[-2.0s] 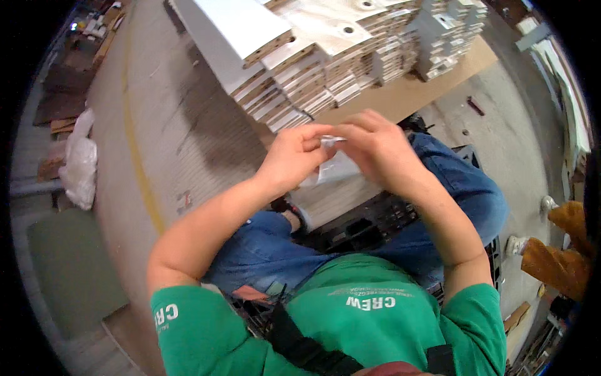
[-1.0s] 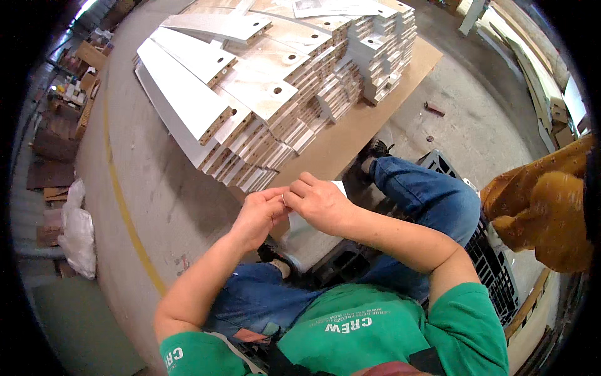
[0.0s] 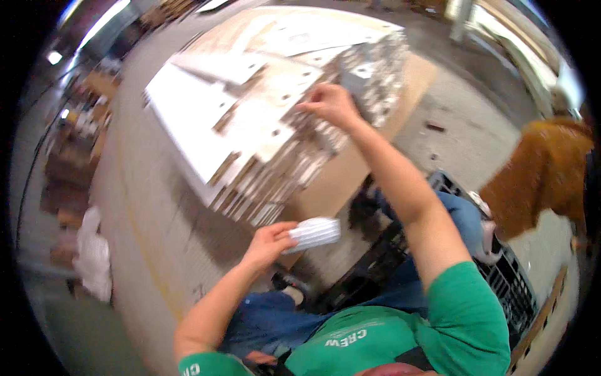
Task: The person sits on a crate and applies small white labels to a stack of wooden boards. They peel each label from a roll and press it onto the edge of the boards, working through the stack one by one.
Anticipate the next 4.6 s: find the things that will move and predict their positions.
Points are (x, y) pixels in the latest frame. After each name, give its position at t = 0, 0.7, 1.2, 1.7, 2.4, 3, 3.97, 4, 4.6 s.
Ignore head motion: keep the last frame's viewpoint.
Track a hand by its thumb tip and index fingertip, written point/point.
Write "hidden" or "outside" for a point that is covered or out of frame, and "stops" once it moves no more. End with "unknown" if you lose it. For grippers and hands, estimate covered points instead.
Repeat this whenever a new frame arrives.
white sheet of small round labels: (313, 234) (310, 237) (315, 237) (312, 240) (313, 239) (315, 241) (294, 242) (299, 241) (286, 236)
left hand: (294, 244)/(296, 226) (295, 244)/(298, 229) (300, 244)/(302, 229) (295, 248)/(297, 233) (296, 245)/(299, 232) (298, 248)/(302, 234) (293, 238)/(293, 220) (291, 237)/(292, 218) (280, 233)/(281, 218)
right hand: (302, 107)/(314, 104) (292, 146)/(304, 154) (267, 142)/(273, 145) (295, 111)/(298, 100) (302, 119)/(304, 112) (316, 108)/(319, 101) (307, 146)/(308, 141) (301, 157)/(299, 153) (289, 222)/(281, 219)

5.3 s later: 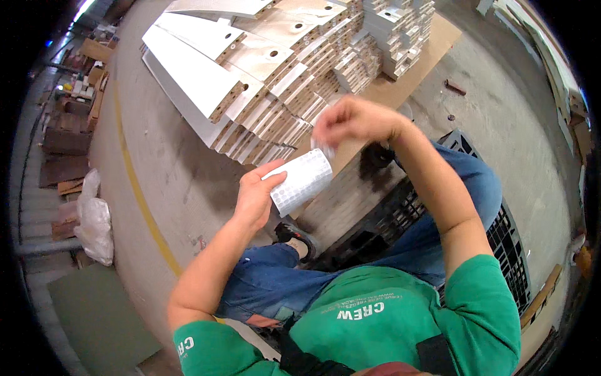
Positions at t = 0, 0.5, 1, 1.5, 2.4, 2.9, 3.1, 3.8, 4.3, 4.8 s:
white sheet of small round labels: (300, 181) (307, 185) (308, 182) (310, 183) (309, 184) (300, 183) (304, 183) (308, 206) (305, 200) (306, 197)
left hand: (286, 174)/(285, 162) (298, 184)/(298, 172) (298, 183)/(299, 171) (301, 186)/(303, 174) (301, 188)/(302, 177) (291, 188)/(291, 177) (297, 186)/(296, 176) (295, 211)/(299, 202) (295, 210)/(299, 201) (303, 204)/(307, 195)
right hand: (322, 141)/(317, 142) (324, 66)/(324, 64) (327, 72)/(330, 66) (334, 71)/(341, 66) (319, 85)/(321, 82) (314, 77)/(308, 75) (308, 76)/(301, 74) (292, 144)/(294, 136) (284, 127)/(286, 116) (277, 116)/(286, 108)

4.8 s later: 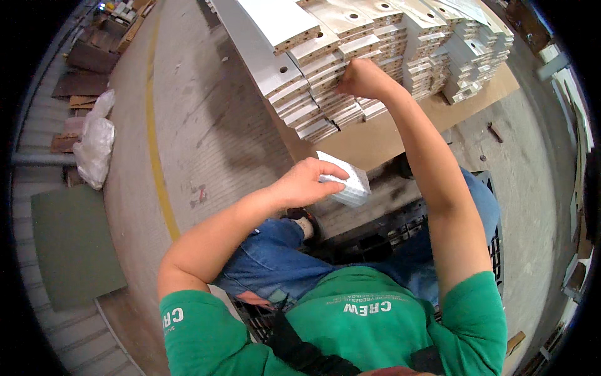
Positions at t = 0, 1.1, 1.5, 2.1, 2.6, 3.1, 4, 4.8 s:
white sheet of small round labels: (344, 181) (332, 178) (328, 178) (328, 174) (325, 174) (323, 176) (320, 179) (324, 183)
left hand: (340, 188)/(344, 180) (325, 182)/(327, 175) (323, 185)/(323, 178) (322, 180)/(322, 173) (319, 178)/(319, 172) (319, 181)/(319, 175) (316, 186)/(316, 179) (318, 192)/(321, 184)
right hand: (337, 91)/(348, 87) (378, 58)/(373, 55) (372, 49)/(367, 57) (376, 52)/(374, 50) (366, 43)/(362, 45) (364, 58)/(355, 46) (369, 49)/(375, 37) (368, 46)/(371, 31)

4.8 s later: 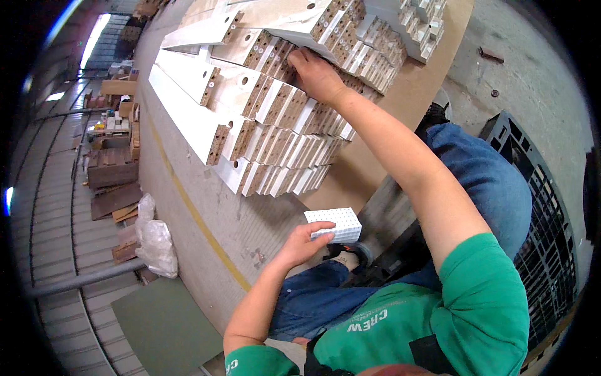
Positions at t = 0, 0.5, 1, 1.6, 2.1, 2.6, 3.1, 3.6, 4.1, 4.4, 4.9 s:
white sheet of small round labels: (334, 226) (335, 224) (336, 223) (335, 226) (333, 218) (326, 212) (311, 217) (316, 215) (319, 209) (321, 212) (324, 215)
right hand: (300, 74)/(290, 60) (300, 71)/(289, 58) (308, 77)/(294, 61) (316, 87)/(302, 73) (320, 90)/(312, 73) (347, 171)/(343, 167) (339, 201)/(331, 195) (341, 183)/(337, 181) (329, 81)/(329, 82) (328, 81)/(331, 77) (335, 86)/(336, 78)

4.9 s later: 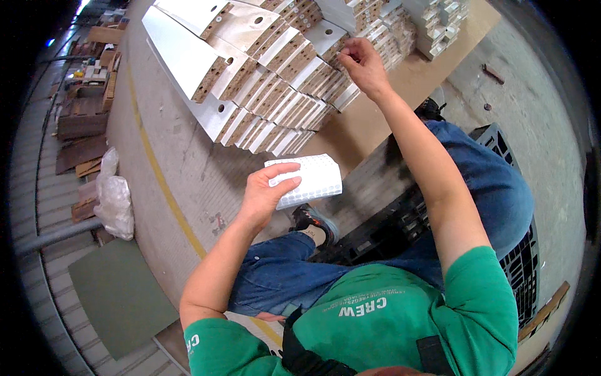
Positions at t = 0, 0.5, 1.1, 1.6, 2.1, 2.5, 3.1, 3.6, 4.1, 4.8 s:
white sheet of small round labels: (306, 180) (308, 180) (300, 177) (274, 160) (284, 166) (286, 168) (286, 193) (302, 185) (305, 179) (310, 183)
left hand: (299, 182)/(300, 167) (300, 183)/(303, 169) (292, 172)/(289, 154) (277, 173)/(267, 148) (271, 166)/(270, 158) (259, 172)/(262, 160) (286, 176)/(288, 161) (284, 182)/(289, 171) (286, 195)/(285, 169) (294, 195)/(294, 172)
right hand: (341, 55)/(344, 48) (343, 51)/(350, 44) (335, 101)/(333, 99) (294, 158)/(283, 136) (296, 151)/(294, 144) (307, 135)/(305, 137) (286, 173)/(271, 167) (289, 190)/(285, 182) (307, 130)/(302, 127) (338, 58)/(339, 58)

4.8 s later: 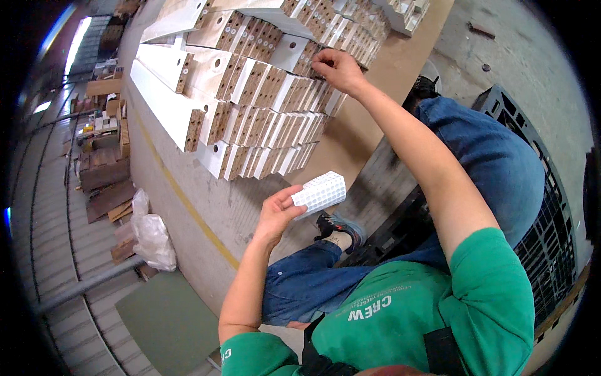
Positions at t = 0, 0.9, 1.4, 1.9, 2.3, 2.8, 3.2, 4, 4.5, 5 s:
white sheet of small round labels: (318, 195) (321, 196) (322, 195) (325, 196) (324, 195) (325, 196) (327, 197) (318, 197) (305, 203) (297, 209)
left hand: (304, 210)/(301, 187) (308, 211)/(306, 190) (308, 212)/(306, 190) (310, 213)/(309, 192) (310, 214)/(309, 192) (310, 214)/(310, 193) (311, 214)/(312, 193) (306, 210)/(301, 189) (297, 202)/(295, 182) (291, 204)/(291, 190)
right hand: (313, 66)/(315, 66) (316, 64)/(322, 59) (323, 66)/(329, 60) (325, 70)/(334, 67) (327, 64)/(335, 60) (325, 65)/(335, 61) (327, 69)/(339, 68) (322, 68)/(320, 61) (301, 176)/(296, 172) (301, 195)/(288, 192)

